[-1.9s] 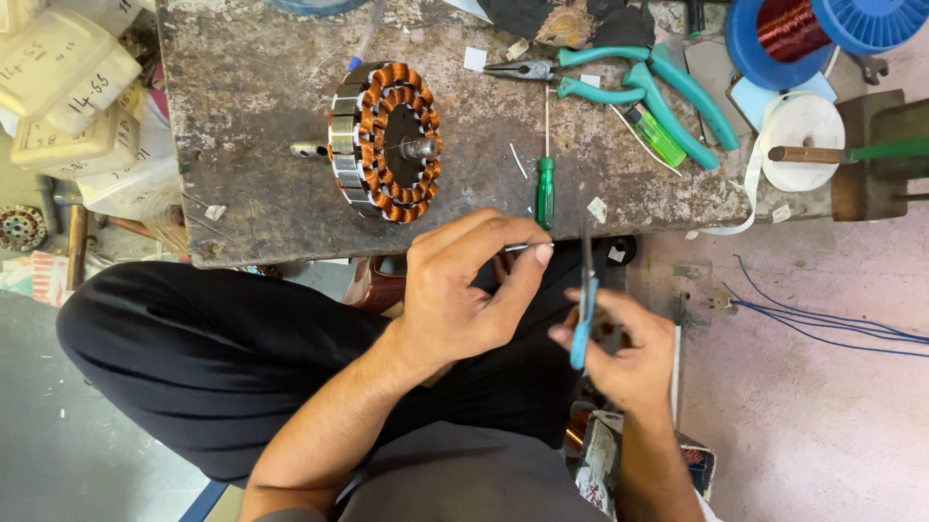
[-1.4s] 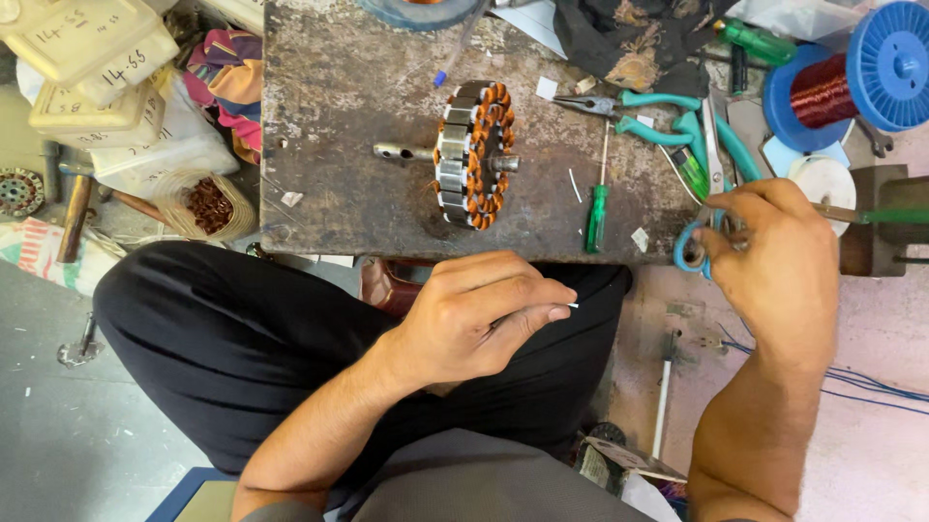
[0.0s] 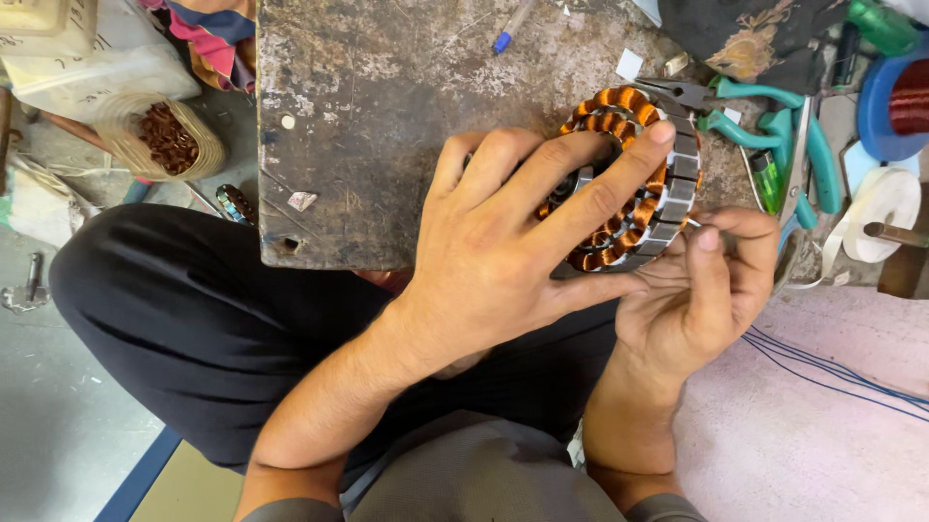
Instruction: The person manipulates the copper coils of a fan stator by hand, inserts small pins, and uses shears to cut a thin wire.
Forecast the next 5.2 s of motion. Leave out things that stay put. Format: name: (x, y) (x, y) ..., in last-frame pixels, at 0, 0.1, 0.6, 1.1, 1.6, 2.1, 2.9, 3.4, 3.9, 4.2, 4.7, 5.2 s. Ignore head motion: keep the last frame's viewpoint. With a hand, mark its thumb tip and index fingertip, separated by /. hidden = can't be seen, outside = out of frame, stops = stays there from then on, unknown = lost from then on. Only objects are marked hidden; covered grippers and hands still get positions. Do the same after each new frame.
fan stator with copper coils: (624, 180) (627, 179) (585, 185) (588, 183) (602, 195) (606, 197) (613, 198) (605, 200) (604, 202) (595, 212) stops
small white sleeve pin: (694, 223) (684, 226) (635, 209) (629, 199) stops
small white sleeve pin: (669, 196) (669, 196) (669, 196) (669, 196) (717, 239) (657, 253) (655, 242) (647, 248) (640, 251) hidden hidden hidden
left hand: (636, 287)/(663, 139) (634, 290)/(650, 130) (603, 284)/(578, 144) (616, 281)/(576, 152) (604, 276)/(585, 177) (605, 281)/(589, 185) (592, 263)/(591, 178) (561, 239)/(588, 182) (561, 234)/(585, 186) (575, 261)/(580, 221) (673, 365)/(680, 369) (600, 322)/(602, 330)
right hand: (713, 234)/(714, 233) (704, 237)/(708, 232) (646, 242)/(664, 235) (671, 212)/(692, 212) (725, 257)/(761, 249) (686, 260)/(699, 254) (660, 241)/(702, 237) (667, 251)/(692, 248) (661, 259)/(684, 262) (759, 298)/(794, 289) (677, 340)/(698, 338) (650, 287)/(694, 277)

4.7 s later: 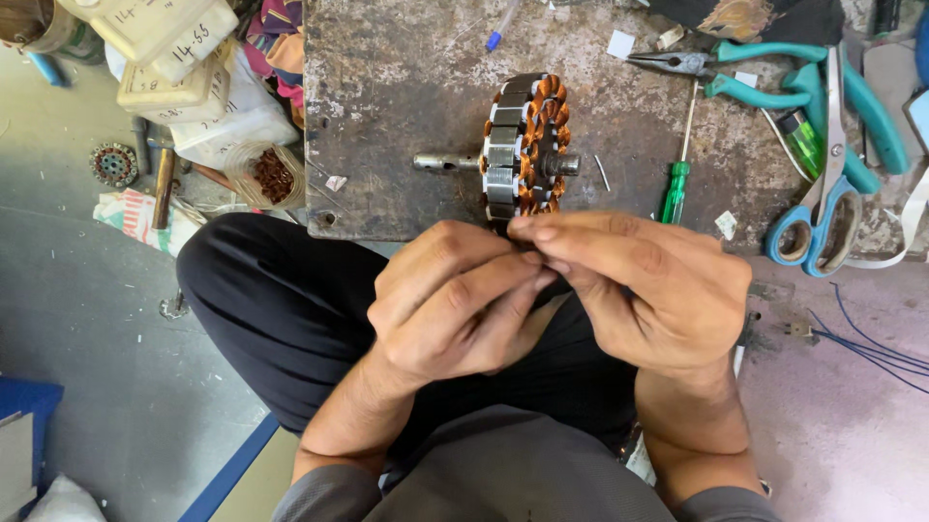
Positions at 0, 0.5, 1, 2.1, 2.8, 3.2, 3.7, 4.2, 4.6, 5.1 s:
left hand: (561, 270)/(532, 253) (503, 239)/(485, 234) (458, 185)/(459, 168) (468, 185)/(475, 177) (468, 189)/(479, 173) (471, 188)/(477, 172) (471, 190)/(474, 178) (469, 190)/(472, 183) (445, 193)/(443, 190) (409, 199)/(400, 156)
right hand: (551, 238)/(557, 228) (557, 210)/(586, 190) (575, 173)/(610, 167) (553, 178)/(592, 165) (554, 187)/(567, 183) (569, 191)/(603, 164) (562, 192)/(602, 150) (555, 198)/(594, 137) (544, 189)/(571, 141) (516, 239)/(573, 192)

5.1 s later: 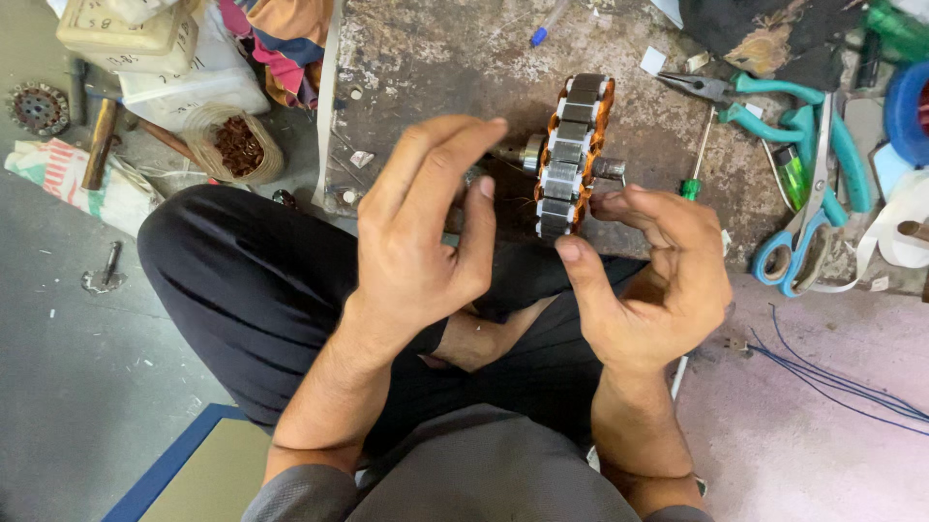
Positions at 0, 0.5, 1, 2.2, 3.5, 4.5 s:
fan stator with copper coils: (573, 158) (580, 162) (590, 162) (596, 165) (621, 142) (573, 139)
left hand: (475, 182)/(488, 134) (530, 194)/(529, 177) (536, 196)/(540, 186) (529, 196)/(530, 182) (559, 224)/(541, 189) (513, 193)/(484, 124)
right hand: (568, 235)/(639, 193) (553, 242)/(605, 209) (565, 243)/(616, 205) (566, 239)/(656, 153) (619, 214)/(702, 133) (597, 189)/(666, 103)

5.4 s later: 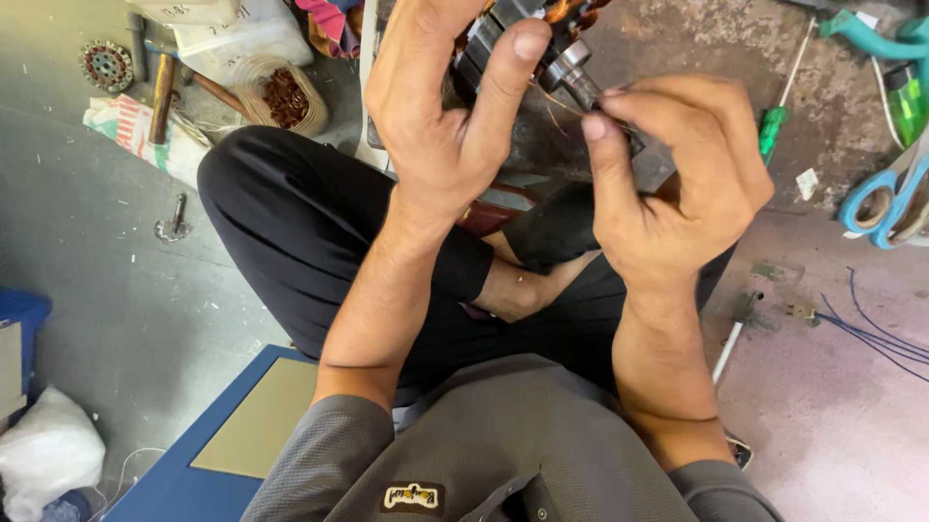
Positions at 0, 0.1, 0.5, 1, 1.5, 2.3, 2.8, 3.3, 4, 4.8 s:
fan stator with copper coils: (525, 29) (524, 30) (520, 35) (571, 27) (582, 13) (606, 71) (657, 94) (592, 13) outside outside
left hand: (533, 33)/outside (527, 27)/outside (531, 40)/outside (571, 69)/outside (589, 67)/(606, 42) (595, 59)/(591, 45) (674, 88)/(668, 61) outside outside outside
right hand: (592, 115)/(620, 102) (596, 103)/(623, 96) (651, 99)/(710, 72) (697, 90)/(781, 56) (648, 123)/(781, 43) (706, 190)/(752, 181) (679, 163)/(691, 151) (615, 112)/(615, 98) (616, 34)/(622, 4) (620, 28)/(616, 6)

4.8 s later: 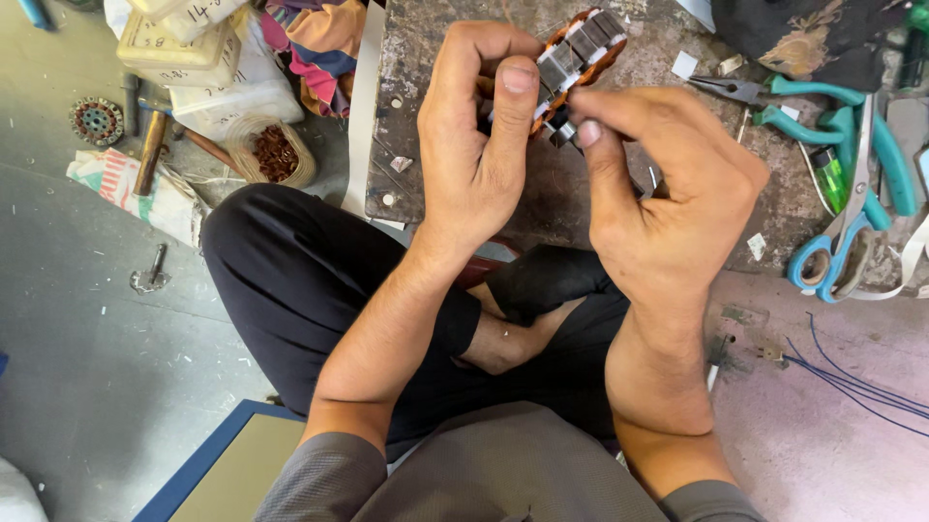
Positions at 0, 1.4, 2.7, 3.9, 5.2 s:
fan stator with copper coils: (569, 70) (589, 128) (580, 132) (562, 148) (555, 146)
left hand: (521, 62)/(528, 68) (572, 177)/(580, 155) (447, 107)/(430, 108) (578, 155)/(533, 65) (584, 149)/(501, 46)
right hand: (591, 120)/(589, 106) (625, 187)/(702, 169) (602, 201)/(638, 160) (594, 106)/(574, 62) (607, 116)/(603, 96)

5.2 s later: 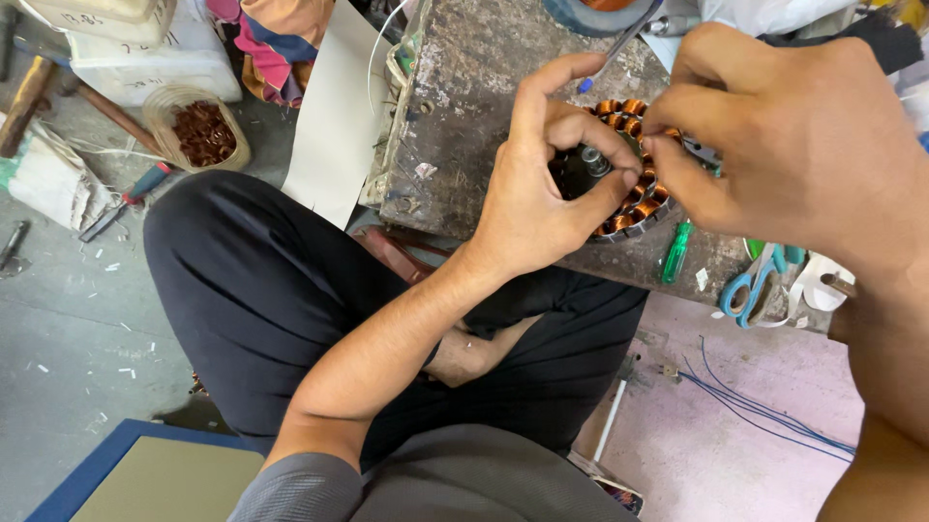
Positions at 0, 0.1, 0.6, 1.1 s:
right hand: (665, 151)/(668, 133) (665, 163)/(678, 142) (671, 176)/(682, 161) (672, 178)/(681, 165)

